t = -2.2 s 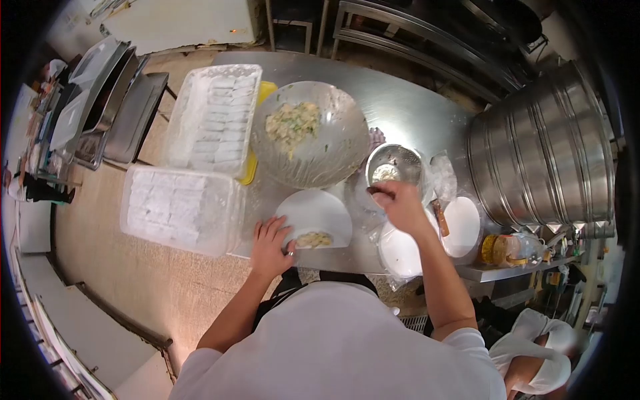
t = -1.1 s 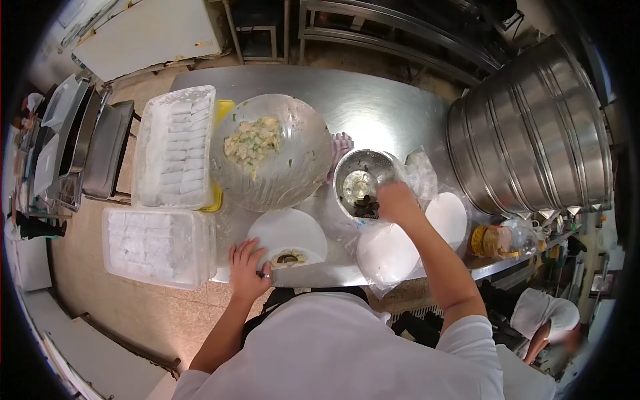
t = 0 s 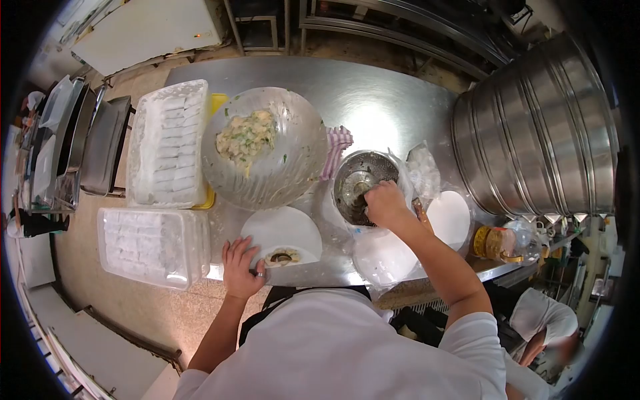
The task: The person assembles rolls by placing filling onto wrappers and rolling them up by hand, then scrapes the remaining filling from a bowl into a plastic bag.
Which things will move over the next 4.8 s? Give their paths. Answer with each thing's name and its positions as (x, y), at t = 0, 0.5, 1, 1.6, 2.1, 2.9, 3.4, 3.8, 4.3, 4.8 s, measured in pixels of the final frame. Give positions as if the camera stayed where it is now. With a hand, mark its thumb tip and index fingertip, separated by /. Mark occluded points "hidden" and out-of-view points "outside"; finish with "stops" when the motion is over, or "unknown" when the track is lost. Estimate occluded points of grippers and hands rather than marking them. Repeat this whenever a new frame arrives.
left hand: (260, 263)/(257, 249) (260, 262)/(257, 249) (260, 263)/(256, 249) (259, 264)/(255, 252) (259, 263)/(256, 250) (259, 264)/(255, 251) (249, 259)/(241, 245) (250, 250)/(244, 246) (260, 261)/(251, 257) (259, 265)/(257, 266)
right hand: (371, 209)/(374, 204) (367, 195)/(367, 190) (371, 189)/(368, 186) (369, 183)/(367, 181) (374, 211)/(380, 198) (385, 191)/(384, 183) (317, 253)/(321, 241) (312, 250)/(319, 243) (307, 262)/(314, 260) (306, 254)/(310, 254)

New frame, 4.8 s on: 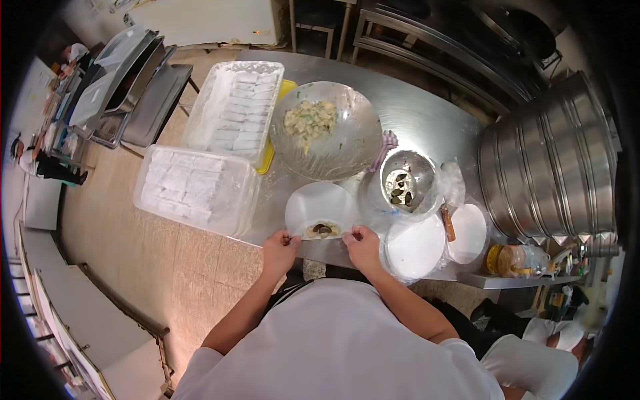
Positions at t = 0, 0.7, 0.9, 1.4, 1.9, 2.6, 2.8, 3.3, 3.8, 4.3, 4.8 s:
right hand: (345, 233)/(348, 235) (347, 236)/(351, 239) (346, 237)/(350, 237) (372, 221)/(374, 222) (404, 182)/(406, 181) (435, 175)/(431, 171) (432, 177)/(429, 173) (409, 203)/(401, 201) (407, 197)/(404, 197) (406, 181)/(401, 175) (386, 204)/(384, 200)

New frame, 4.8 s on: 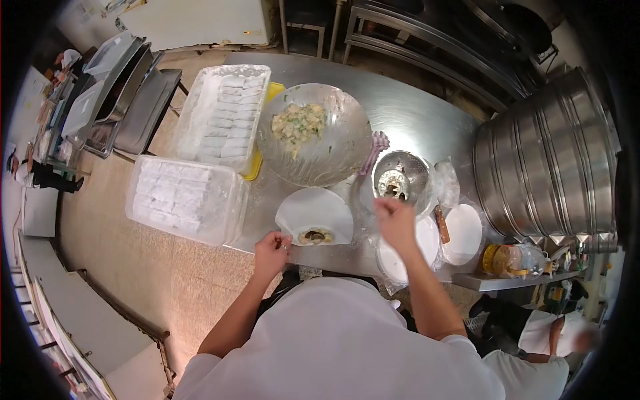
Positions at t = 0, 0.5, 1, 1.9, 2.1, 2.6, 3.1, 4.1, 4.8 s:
round white wrapper with filling: (315, 217) (313, 219) (313, 219) (312, 219) (309, 219) (306, 220) (307, 238) (308, 238) (310, 233)
left hand: (290, 237)/(288, 241) (289, 244)/(286, 247) (295, 241)/(289, 242) (312, 248)/(312, 234) (309, 249)/(307, 227) (308, 249)/(300, 222) (298, 272)/(306, 251) (301, 250)/(305, 240) (307, 243)/(310, 229)
right hand: (376, 209)/(375, 204) (341, 234)/(343, 234) (338, 236)/(341, 241) (320, 240)/(320, 235) (317, 241)/(316, 235) (313, 243)/(311, 237) (326, 270)/(317, 248) (317, 255)/(315, 245) (316, 238)/(317, 226)

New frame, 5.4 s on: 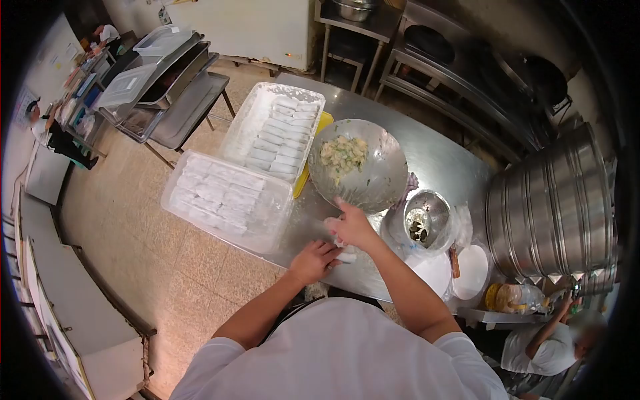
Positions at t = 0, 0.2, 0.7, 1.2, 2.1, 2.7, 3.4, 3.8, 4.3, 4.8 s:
round white wrapper with filling: (342, 255) (341, 257) (343, 256) (343, 257) (336, 240) (287, 147) (250, 140) hidden hidden hidden
left hand: (337, 263)/(342, 250) (338, 264)/(341, 251) (337, 265)/(341, 251) (339, 263)/(342, 250) (332, 238)/(332, 223) (321, 241)/(317, 228) (322, 243)/(317, 231) (328, 255)/(332, 244) (331, 258)/(335, 250) (334, 260)/(335, 250)
right hand: (328, 225)/(339, 201) (323, 223)/(335, 196) (352, 250)/(339, 224) (374, 261)/(362, 241) (341, 251)/(343, 230) (279, 156)/(281, 144) (247, 140)/(242, 134) (339, 253)/(338, 246) (409, 290)/(413, 286) (426, 289)/(428, 286)

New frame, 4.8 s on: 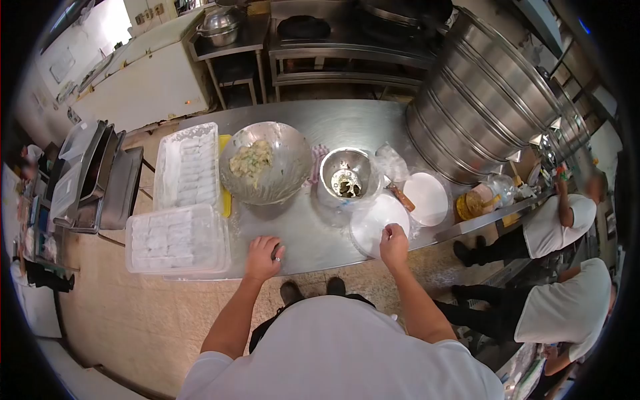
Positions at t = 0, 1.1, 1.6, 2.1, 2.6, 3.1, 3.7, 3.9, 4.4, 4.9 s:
round white wrapper: hidden (331, 246) (287, 233) (286, 228) stops
portion of pale filling: hidden hidden hidden hidden hidden hidden (264, 191) (264, 194) (276, 248) (282, 247)
left hand: (282, 250)/(279, 241) (312, 257)/(322, 249) (275, 262)/(280, 252) (275, 251)/(269, 251) (275, 252)/(275, 247) (277, 250)/(274, 242) (277, 251)/(273, 242) (276, 252)/(270, 245) (269, 255)/(266, 245) (270, 255)/(266, 246)
right hand: (385, 233)/(385, 231) (334, 271)/(332, 255) (311, 255)/(307, 251) (308, 242)/(309, 232) (319, 246)/(319, 228) (269, 158)/(265, 151) (268, 192)/(267, 192) (258, 192)/(260, 196) (284, 250)/(279, 246) (292, 245)/(289, 243)

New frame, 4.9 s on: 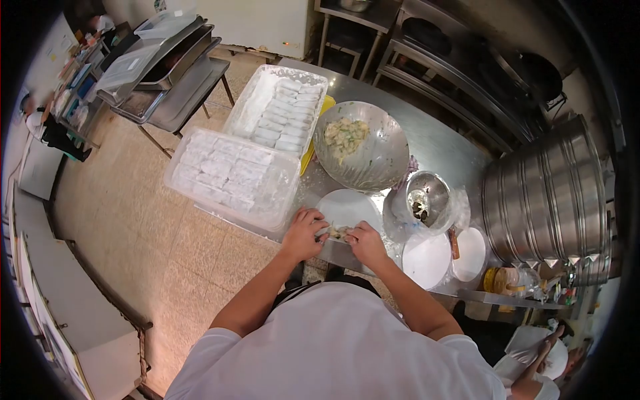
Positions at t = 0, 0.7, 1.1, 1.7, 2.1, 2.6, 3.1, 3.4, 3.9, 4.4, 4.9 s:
small steel bowl: (428, 197) (428, 197) (428, 197) (428, 197) (428, 197) (422, 199) (414, 201) stops
dark food slice: hidden hidden hidden hidden hidden hidden hidden (390, 204) (397, 200) (344, 232) (345, 233)
right hand: (350, 238)/(348, 234) (349, 240)/(347, 236) (353, 244)/(352, 232) (427, 204)/(427, 201) (418, 206)/(420, 205) (407, 209)/(409, 206) (398, 213)/(401, 206) (389, 209)/(390, 205) (395, 206)/(395, 201) (346, 236)/(345, 229) (387, 211)/(385, 206)

